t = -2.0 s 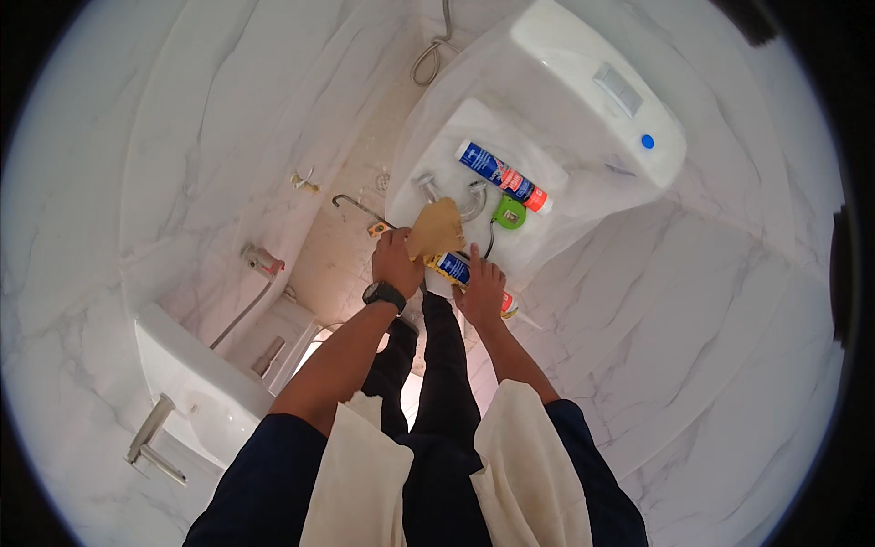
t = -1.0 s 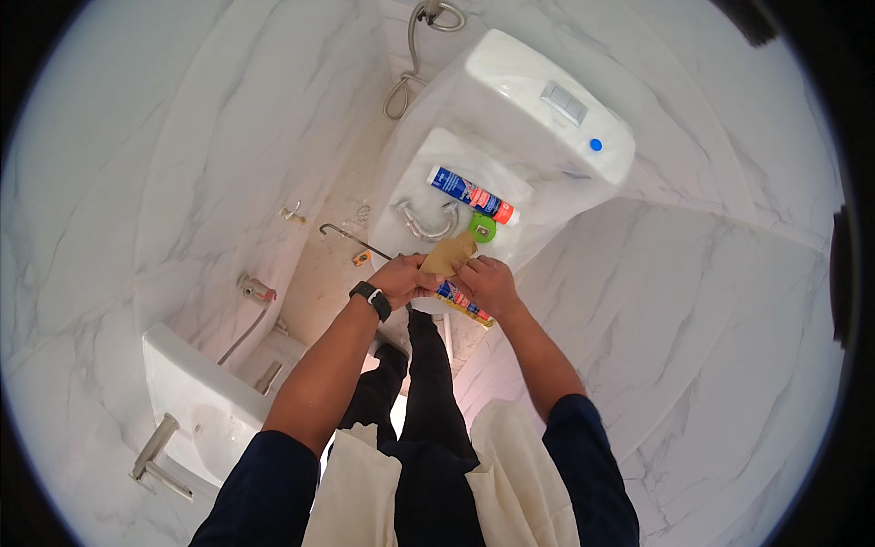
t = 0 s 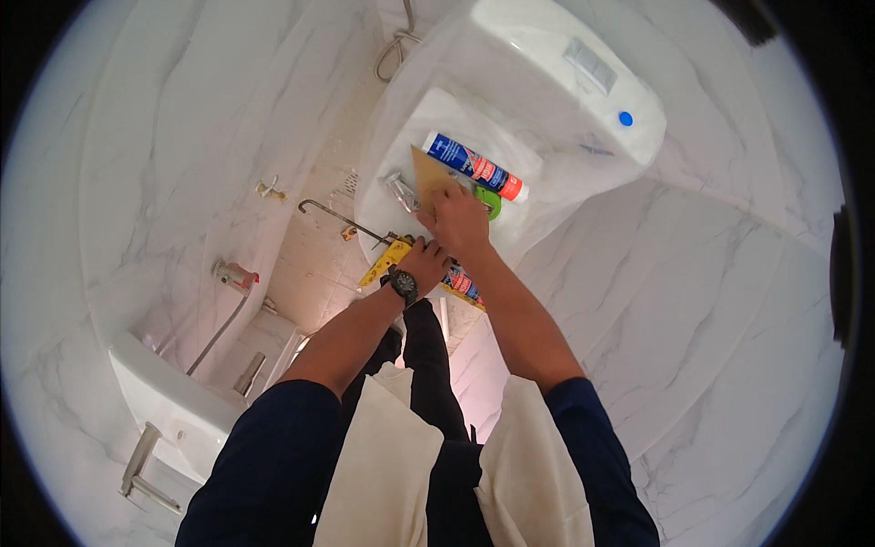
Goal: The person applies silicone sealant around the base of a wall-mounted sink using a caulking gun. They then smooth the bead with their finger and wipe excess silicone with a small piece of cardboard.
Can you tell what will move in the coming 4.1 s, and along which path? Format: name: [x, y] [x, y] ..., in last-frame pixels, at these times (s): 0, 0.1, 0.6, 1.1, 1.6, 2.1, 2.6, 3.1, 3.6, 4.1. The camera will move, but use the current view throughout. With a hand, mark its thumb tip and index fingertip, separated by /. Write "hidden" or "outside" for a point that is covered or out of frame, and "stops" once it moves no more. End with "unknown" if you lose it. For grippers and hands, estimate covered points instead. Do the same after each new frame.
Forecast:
brown cardboard piece: [432, 178] [436, 179] [436, 179] [436, 179] [436, 179] [436, 179] [429, 184] [60, 443] hidden hidden
yellow caulking gun with sealant cartridge: [435, 269] [434, 271] [536, 537] hidden hidden [602, 539] outside hidden outside outside
left hand: [436, 268]/[444, 256] [438, 270]/[443, 258] [531, 350]/[544, 293] unknown
right hand: [421, 210]/[436, 198] [427, 223]/[445, 208] [482, 395]/[554, 362] outside outside/[607, 502] [591, 523]/[592, 464] [607, 531]/[613, 463] [626, 520]/[601, 475] [633, 492]/[600, 443] [656, 486]/[603, 463]

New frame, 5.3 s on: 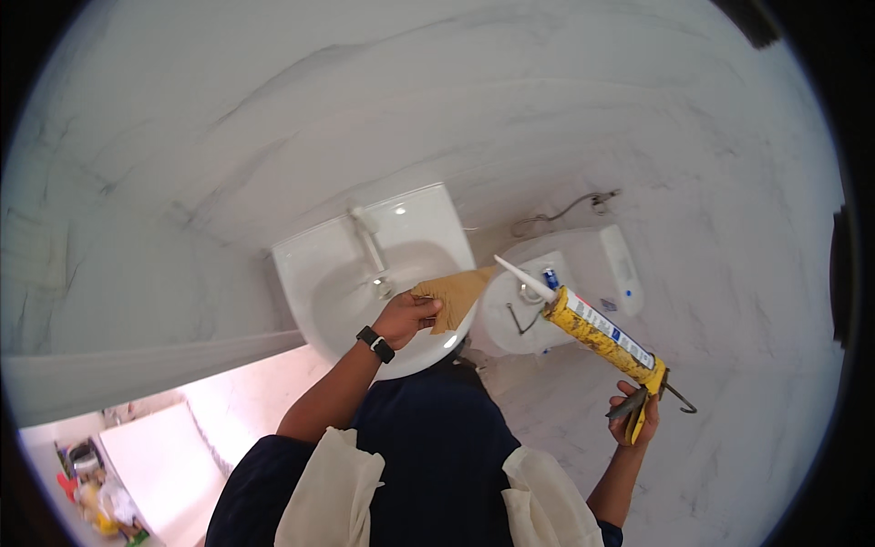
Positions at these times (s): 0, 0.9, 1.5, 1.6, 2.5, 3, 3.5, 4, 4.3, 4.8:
brown cardboard piece: [453, 293] [512, 347] stops
yellow caulking gun with sealant cartridge: [619, 345] [613, 302] [610, 336] [610, 335] [605, 336] [596, 334] stops
left hand: [433, 301]/[440, 294] [481, 305]/[463, 291] [520, 269]/[530, 279] [520, 268]/[530, 278] [514, 260]/[527, 268] [501, 256]/[514, 256] [501, 253]/[513, 254] [499, 251]/[512, 252] stops
right hand: [658, 396]/[624, 383] [652, 368]/[642, 339] [644, 371]/[643, 346] [641, 366]/[642, 347] stops

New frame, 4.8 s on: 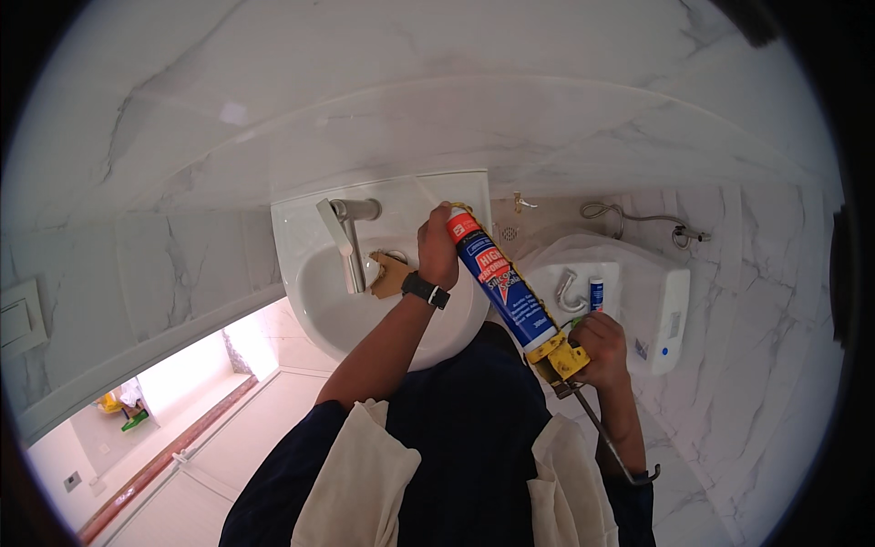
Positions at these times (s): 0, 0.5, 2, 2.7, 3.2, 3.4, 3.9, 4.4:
left hand: [441, 202]/[461, 208] [443, 200]/[464, 211] [453, 196]/[470, 208] [459, 196]/[474, 208] [462, 196]/[478, 209] stops

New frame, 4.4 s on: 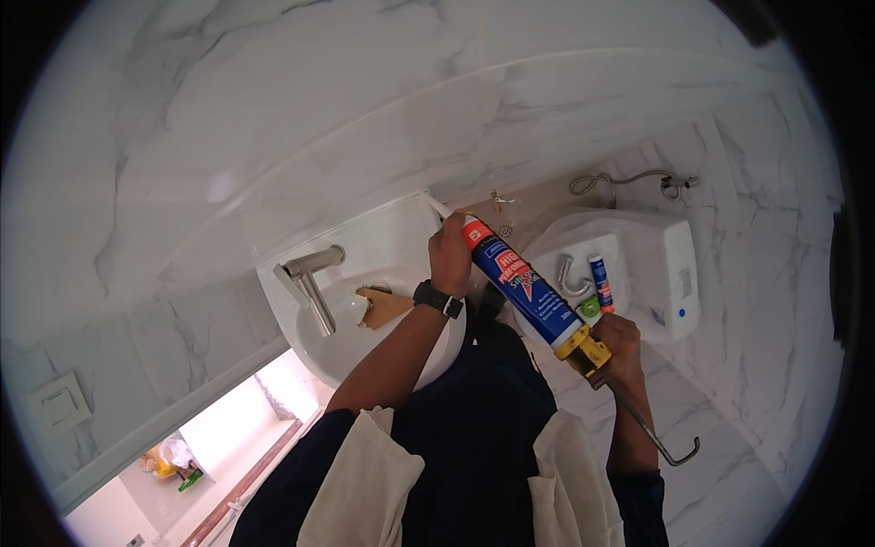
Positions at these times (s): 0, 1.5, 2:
yellow caulking gun with sealant cartridge: [541, 304] [589, 324] [545, 333]
left hand: [456, 211]/[474, 222] [540, 246]/[540, 263] [518, 280]/[509, 289]
right hand: [581, 352]/[594, 342] [637, 387]/[600, 359] [570, 371]/[549, 363]

